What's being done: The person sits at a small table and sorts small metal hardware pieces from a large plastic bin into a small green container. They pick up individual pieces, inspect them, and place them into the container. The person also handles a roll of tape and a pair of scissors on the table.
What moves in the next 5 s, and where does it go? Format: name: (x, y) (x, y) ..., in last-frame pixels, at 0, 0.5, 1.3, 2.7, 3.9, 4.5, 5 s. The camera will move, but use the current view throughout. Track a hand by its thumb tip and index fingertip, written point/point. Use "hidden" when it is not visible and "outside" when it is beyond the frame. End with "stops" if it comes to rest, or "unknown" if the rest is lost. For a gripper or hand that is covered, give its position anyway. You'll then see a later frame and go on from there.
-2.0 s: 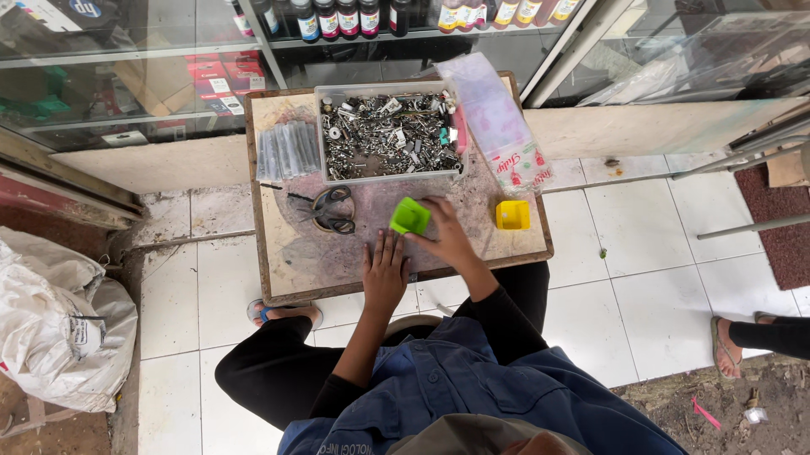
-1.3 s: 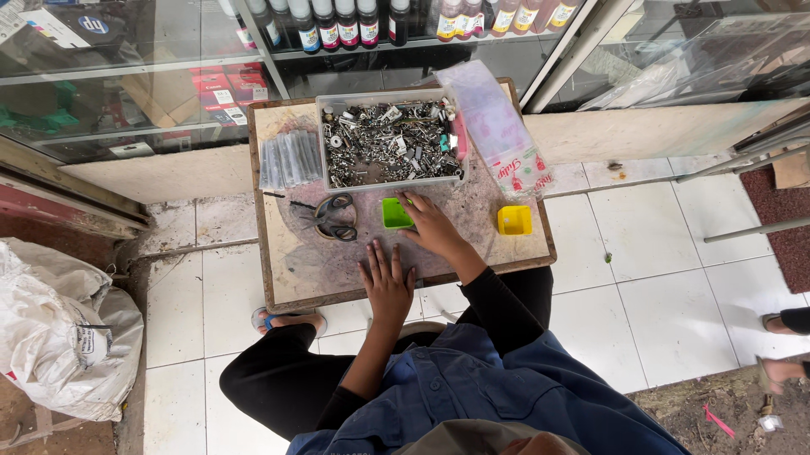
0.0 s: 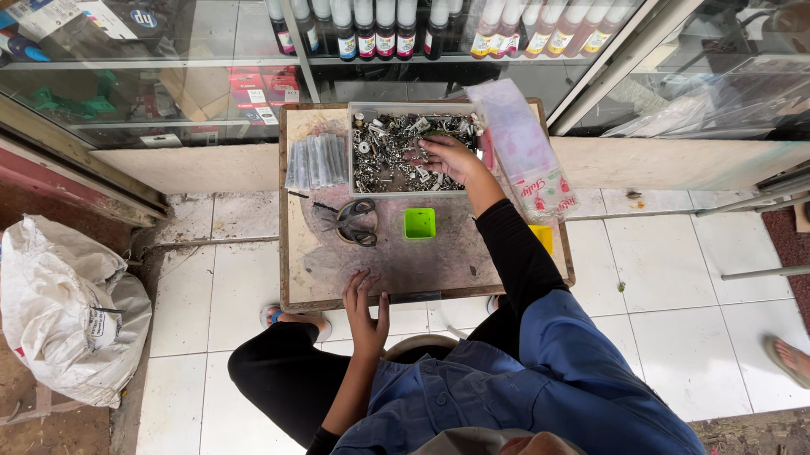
bunch of small metal hardware pieces: (416, 155) (390, 246) (398, 282) (400, 284) (387, 286) (405, 296) (401, 292)
left hand: (383, 293)/(380, 277) (375, 238)/(384, 219) (380, 269)/(393, 264) (389, 270)/(397, 260) (373, 269)/(387, 250) (391, 270)/(406, 258) (392, 270)/(401, 262)
right hand: (415, 142)/(414, 140) (390, 260)/(389, 224) (422, 248)/(422, 247) (402, 271)/(401, 270) (410, 243)/(405, 234) (398, 287)/(397, 275) (415, 265)/(410, 256)

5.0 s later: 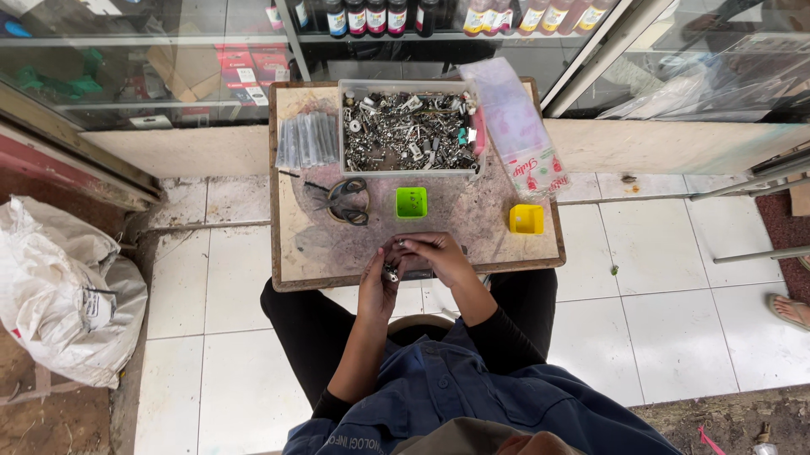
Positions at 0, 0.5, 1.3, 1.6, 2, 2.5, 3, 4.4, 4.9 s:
bunch of small metal hardware pieces: (391, 270) (385, 271) (380, 262) (388, 263) (377, 265) (387, 256) (403, 254) stops
left hand: (382, 249)/(391, 241) (374, 251)/(389, 238) (370, 254)/(375, 233) (383, 257)/(377, 235) (359, 257)/(371, 237) (381, 254)/(375, 237) (394, 256)/(395, 247) stops
right hand: (404, 243)/(400, 234) (418, 231)/(410, 224) (384, 267)/(384, 254) (391, 250)/(390, 249) (437, 187)/(415, 182) (389, 258)/(384, 245) (406, 245)/(404, 240) (403, 248)/(403, 245) (417, 218)/(419, 223)

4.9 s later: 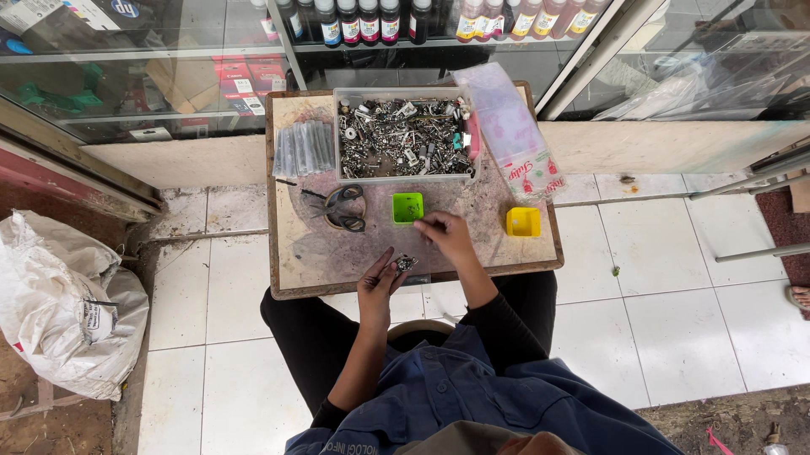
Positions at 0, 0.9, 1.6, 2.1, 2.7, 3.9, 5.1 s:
bunch of small metal hardware pieces: (404, 263) (395, 264) (398, 266) (397, 250) (388, 257) (412, 280) (393, 278)
left hand: (395, 264)/(390, 249) (389, 261)/(388, 255) (390, 263)/(390, 265) (386, 248)/(386, 251) (379, 252)/(379, 255) (400, 272)/(399, 274) (385, 271)/(383, 274)
right hand: (416, 223)/(417, 228) (395, 258)/(395, 245) (400, 253)/(399, 245) (408, 232)/(406, 224) (421, 199)/(415, 192) (413, 270)/(414, 267) (445, 204)/(453, 226)

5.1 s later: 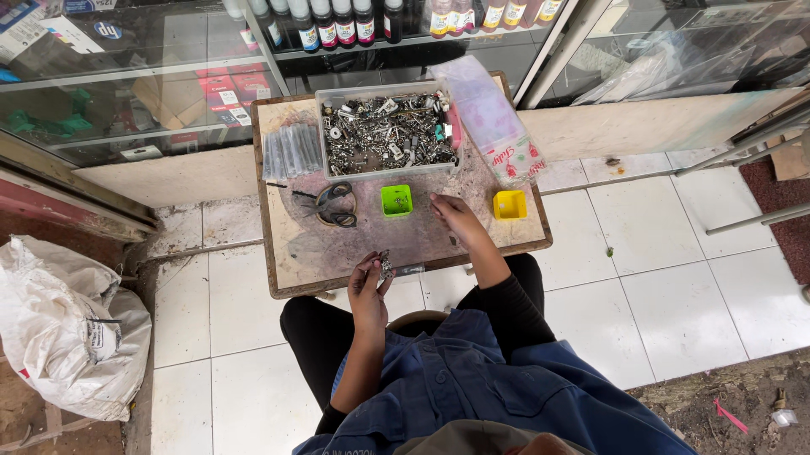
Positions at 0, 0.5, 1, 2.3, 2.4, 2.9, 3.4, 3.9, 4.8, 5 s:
bunch of small metal hardware pieces: (385, 268) (378, 263) (385, 256) (380, 259) (378, 258) (388, 251) (388, 245) (382, 244) (382, 247) (388, 248)
left hand: (377, 262)/(375, 266) (369, 257)/(368, 263) (375, 255)/(376, 260) (372, 256)/(371, 259) (371, 256)/(370, 258) (382, 255)/(380, 256) (382, 246)/(379, 247) stops
right hand: (430, 193)/(439, 213) (394, 186)/(409, 207) (414, 223)/(412, 222) (398, 183)/(388, 175) (397, 187)/(388, 178) (390, 258)/(392, 249) (396, 248)/(396, 242) (412, 222)/(405, 213) (384, 249)/(381, 239) (389, 247)/(388, 240)

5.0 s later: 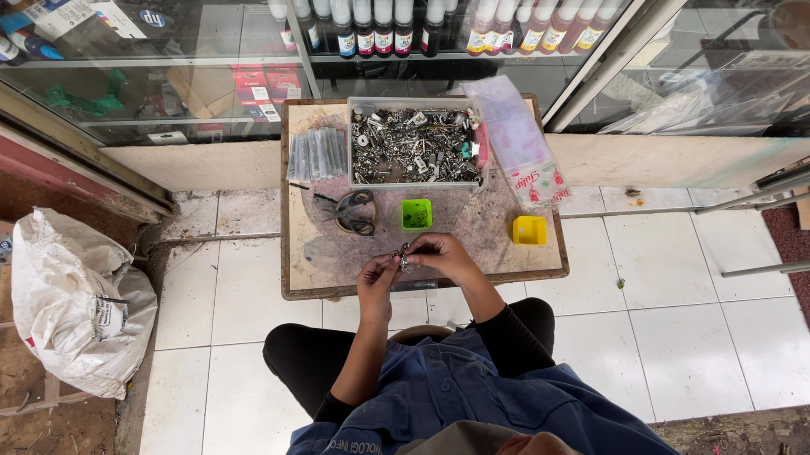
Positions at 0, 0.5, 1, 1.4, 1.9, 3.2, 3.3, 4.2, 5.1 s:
bunch of small metal hardware pieces: (405, 259) (403, 255) (392, 255) (394, 254) (398, 255) (383, 256) (383, 255) (392, 255) (391, 251)
left hand: (397, 256)/(394, 255) (393, 255)/(392, 255) (386, 255)/(385, 256) (387, 255)/(385, 256) (393, 256)/(391, 257) (376, 256)/(374, 257) (375, 256)/(372, 257) (386, 257)/(383, 258) (387, 258)/(385, 256)
right hand: (406, 258)/(406, 251) (407, 250)/(406, 245) (419, 208)/(415, 204) (394, 260)/(396, 243) (403, 253)/(407, 250) (431, 215)/(425, 206) (430, 212)/(426, 204) (426, 234)/(422, 233) (392, 261)/(397, 246)

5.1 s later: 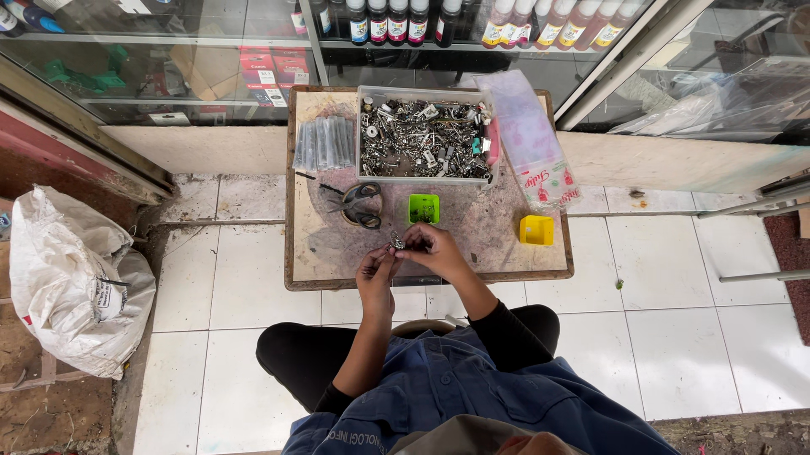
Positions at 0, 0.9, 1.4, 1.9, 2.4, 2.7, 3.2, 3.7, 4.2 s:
right hand: (397, 253)/(402, 238) (422, 228)/(420, 228) (445, 192)/(426, 186) (397, 249)/(405, 238) (406, 237)/(403, 235) (404, 243)/(402, 238) (415, 242)/(414, 238) (456, 203)/(445, 187) (401, 248)/(405, 237)

